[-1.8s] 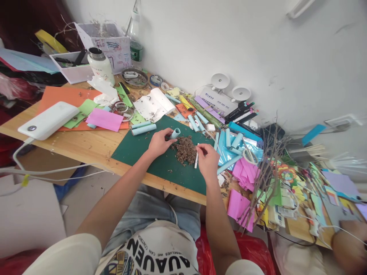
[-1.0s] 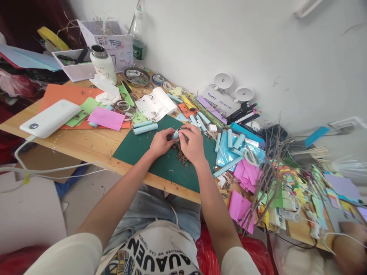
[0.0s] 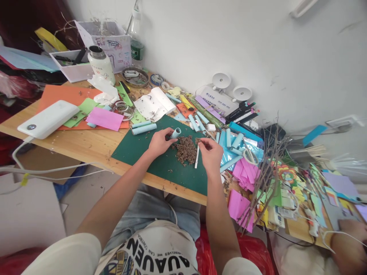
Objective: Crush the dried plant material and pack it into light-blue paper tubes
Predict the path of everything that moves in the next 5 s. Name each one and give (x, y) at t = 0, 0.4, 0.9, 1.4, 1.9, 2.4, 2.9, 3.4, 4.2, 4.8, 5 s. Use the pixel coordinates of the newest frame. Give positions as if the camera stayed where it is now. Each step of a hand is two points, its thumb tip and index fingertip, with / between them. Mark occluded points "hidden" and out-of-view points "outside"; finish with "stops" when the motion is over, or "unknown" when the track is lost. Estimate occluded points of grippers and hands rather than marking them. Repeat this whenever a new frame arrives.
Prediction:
white pen: (197, 157) (197, 157) (197, 157) (197, 157) (198, 157) (216, 140) (191, 123) (185, 126) (182, 124) (184, 123) (186, 122)
right hand: (199, 141)/(198, 140) (182, 129)/(181, 126) (180, 133)/(177, 129) (199, 132)/(195, 132) (200, 152)/(198, 155) (214, 137)/(210, 134) (188, 124)/(185, 124) (184, 124)/(181, 129) (181, 122)/(179, 129) stops

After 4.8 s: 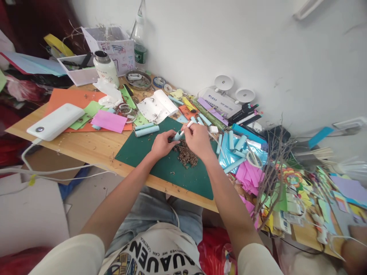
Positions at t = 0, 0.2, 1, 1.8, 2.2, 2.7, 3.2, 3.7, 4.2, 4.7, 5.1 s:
white pen: (188, 126) (189, 125) (188, 124) (190, 126) (190, 126) (185, 127) (196, 130) (207, 164) (201, 169) stops
right hand: (184, 125)/(182, 132) (185, 123)/(182, 130) (183, 124)/(182, 132) (184, 125)/(181, 133) (183, 125)/(181, 132) (182, 124)/(180, 132) (193, 126)/(188, 131) (206, 169)/(201, 160) (196, 159)/(197, 154) (196, 154)/(195, 151) (200, 152)/(197, 151)

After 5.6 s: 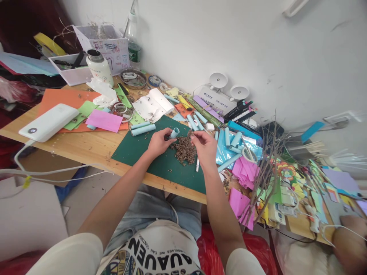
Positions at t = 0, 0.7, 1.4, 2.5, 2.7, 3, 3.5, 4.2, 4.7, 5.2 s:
white pen: (197, 163) (197, 163) (197, 163) (197, 163) (197, 163) (197, 163) (197, 163) (191, 135) (181, 128) (177, 128)
right hand: (191, 136)/(191, 135) (180, 134)/(174, 133) (179, 130)/(178, 125) (171, 136)/(173, 135) (171, 137)/(173, 138) (178, 136)/(175, 138) (201, 143)/(201, 148) (193, 135)/(189, 134) (186, 125)/(185, 130) (179, 126)/(178, 130)

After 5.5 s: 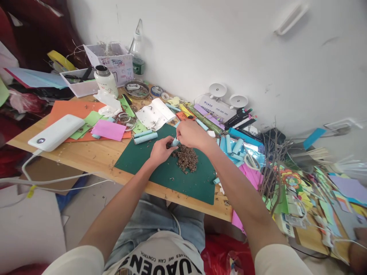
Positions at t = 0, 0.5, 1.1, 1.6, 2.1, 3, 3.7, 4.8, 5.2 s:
white pen: (178, 139) (178, 141) (179, 140) (179, 140) (182, 139) (179, 141) (179, 139) (216, 145) (202, 162)
right hand: (184, 137)/(181, 141) (182, 137)/(179, 139) (183, 137)/(180, 139) (186, 138)/(183, 139) (184, 138)/(181, 142) (183, 138)/(181, 143) (185, 136)/(183, 139) (217, 145)/(212, 144) (206, 168)/(203, 165)

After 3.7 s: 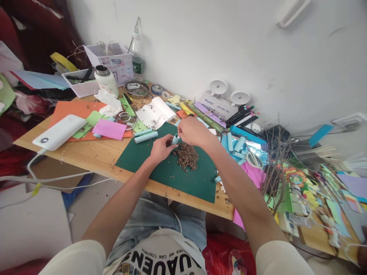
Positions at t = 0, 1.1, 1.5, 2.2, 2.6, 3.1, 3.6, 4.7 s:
white pen: (178, 136) (215, 141) (202, 159) (201, 155) stops
left hand: (177, 145)/(175, 141) (177, 145)/(175, 141) (177, 145)/(175, 141) (178, 145)/(174, 141) (178, 145)/(175, 140) (177, 145)/(175, 137) (176, 144)/(171, 128) (194, 165)/(198, 158)
right hand: (184, 133)/(182, 136) (217, 141)/(212, 141) (206, 165)/(204, 162) (198, 159)/(194, 158) (199, 159)/(195, 159) (201, 158)/(198, 158) (200, 162)/(198, 160) (199, 163)/(199, 160)

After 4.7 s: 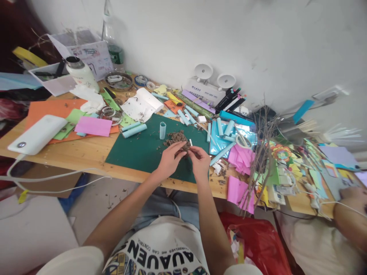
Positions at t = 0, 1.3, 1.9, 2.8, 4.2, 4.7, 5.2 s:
left hand: (184, 153)/(188, 146) (182, 150)/(184, 148) (183, 148)/(184, 146) (166, 134)/(167, 128) stops
right hand: (189, 151)/(189, 148) (185, 151)/(183, 150) (185, 150)/(184, 147) (167, 126)/(165, 127) (187, 141)/(186, 140) (190, 141)/(188, 139) (170, 123)/(169, 122)

